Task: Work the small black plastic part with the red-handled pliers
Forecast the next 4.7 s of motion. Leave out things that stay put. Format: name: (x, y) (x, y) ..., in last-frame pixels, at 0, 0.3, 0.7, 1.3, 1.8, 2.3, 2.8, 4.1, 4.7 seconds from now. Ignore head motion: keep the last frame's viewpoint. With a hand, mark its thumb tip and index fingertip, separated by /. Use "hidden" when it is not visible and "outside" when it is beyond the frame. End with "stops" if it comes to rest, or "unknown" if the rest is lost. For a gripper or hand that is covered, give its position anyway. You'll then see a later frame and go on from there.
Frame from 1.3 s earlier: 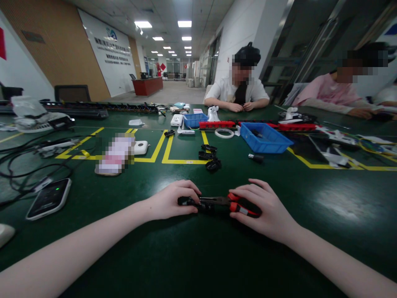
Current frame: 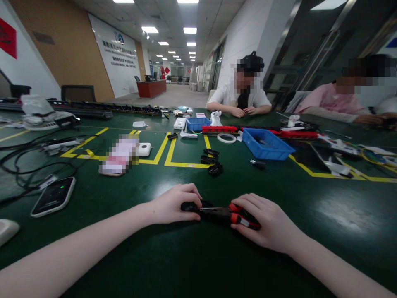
red-handled needle-nose pliers: (230, 214) (231, 215) (232, 214) (234, 213) (233, 216) (234, 214) (229, 214) (221, 215) (225, 218)
small black plastic part: (196, 208) (197, 210) (197, 211) (197, 211) (195, 217) (191, 218) (192, 218) (187, 215) (190, 215)
left hand: (199, 219)/(201, 211) (200, 229)/(198, 211) (196, 225)/(197, 216) (199, 232)/(210, 196) (198, 239)/(211, 203) (192, 231)/(211, 203) (198, 227)/(209, 203) (197, 225)/(207, 198) (200, 227)/(204, 202)
right hand: (235, 222)/(232, 205) (237, 223)/(233, 206) (237, 222)/(233, 204) (240, 219)/(234, 200) (238, 223)/(232, 202) (238, 222)/(233, 199) (233, 222)/(228, 200) (226, 223)/(221, 204) (229, 225)/(223, 206)

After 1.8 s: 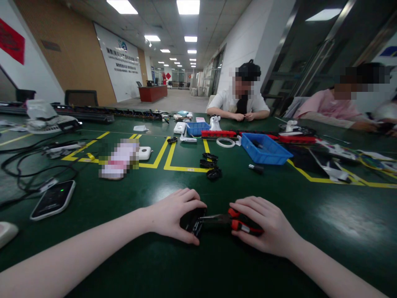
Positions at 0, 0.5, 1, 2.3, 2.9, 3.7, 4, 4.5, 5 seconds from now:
red-handled needle-nose pliers: (230, 220) (231, 219) (226, 218) (219, 219) (222, 222) (221, 224) (220, 225) (220, 226) (225, 221)
small black plastic part: (193, 221) (189, 222) (190, 223) (185, 219) (188, 219) stops
left hand: (196, 244)/(208, 207) (189, 236)/(209, 207) (196, 231)/(206, 207) (194, 229)/(205, 201) (197, 231)/(202, 206) (194, 237)/(199, 214) (195, 251)/(202, 216) (196, 253)/(203, 215) (196, 250)/(201, 211)
right hand: (235, 227)/(229, 206) (235, 227)/(230, 203) (230, 226)/(226, 204) (223, 228)/(218, 208) (227, 229)/(221, 210) (226, 232)/(218, 211) (225, 234)/(218, 215) (226, 233)/(219, 213) (229, 227)/(225, 207)

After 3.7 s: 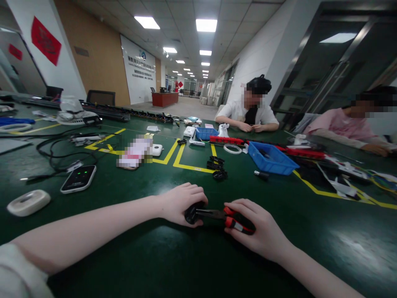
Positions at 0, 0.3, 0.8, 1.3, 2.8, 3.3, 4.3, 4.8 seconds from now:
left hand: (199, 226)/(205, 207) (199, 238)/(207, 209) (200, 240)/(209, 208) (200, 237)/(207, 205) (199, 235)/(204, 210) (197, 233)/(203, 210) (200, 234)/(211, 202) (201, 235)/(209, 205)

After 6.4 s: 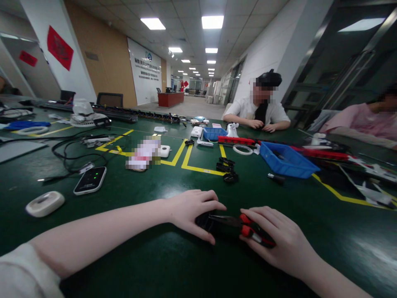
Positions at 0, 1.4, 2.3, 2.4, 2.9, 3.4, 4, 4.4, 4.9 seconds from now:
red-handled needle-nose pliers: (241, 224) (244, 212) (244, 206) (245, 207) (248, 206) (244, 215) (243, 215) (238, 220) (239, 219)
small black plastic part: (205, 222) (206, 210) (206, 208) (206, 208) (206, 209) (206, 210) (205, 208) (203, 209) (204, 215)
left hand: (214, 248)/(226, 210) (216, 226)/(221, 203) (215, 221)/(215, 207) (215, 222)/(215, 207) (215, 226)/(213, 207) (213, 229)/(214, 211) (214, 227)/(215, 209) (214, 212)/(211, 211) (215, 207)/(217, 208)
right hand: (247, 231)/(242, 211) (252, 225)/(246, 196) (251, 219)/(255, 200) (253, 218)/(256, 199) (257, 217)/(260, 196) (254, 223)/(256, 201) (252, 225)/(255, 204) (249, 229)/(250, 208) (250, 228)/(250, 209)

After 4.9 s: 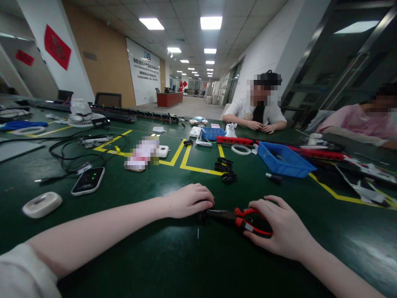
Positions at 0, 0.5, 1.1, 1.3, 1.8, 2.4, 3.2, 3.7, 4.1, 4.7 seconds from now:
red-handled needle-nose pliers: (236, 218) (238, 217) (239, 215) (243, 211) (242, 213) (241, 215) (239, 216) (237, 215) (240, 216) (237, 219)
left hand: (213, 206)/(215, 207) (211, 232)/(221, 198) (213, 229)/(219, 200) (213, 227)/(219, 200) (213, 227)/(220, 197) (213, 227)/(218, 201) (213, 229)/(220, 199) (212, 229)/(220, 200) (213, 229)/(220, 200) (211, 233)/(219, 203)
right hand: (247, 227)/(247, 208) (248, 227)/(249, 207) (249, 224)/(249, 203) (251, 221)/(252, 200) (251, 222)/(251, 201) (251, 224)/(252, 204) (249, 226)/(250, 204) (248, 225)/(248, 203) (249, 225)/(249, 205) (248, 228)/(248, 208)

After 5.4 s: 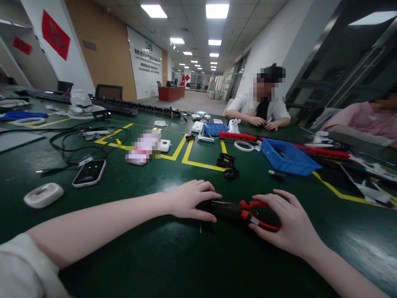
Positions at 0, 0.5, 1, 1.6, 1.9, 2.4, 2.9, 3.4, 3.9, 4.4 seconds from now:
left hand: (215, 222)/(222, 197) (215, 220)/(223, 197) (214, 224)/(222, 198) (208, 215)/(225, 196) (209, 211)/(222, 189) (212, 213)/(214, 200) stops

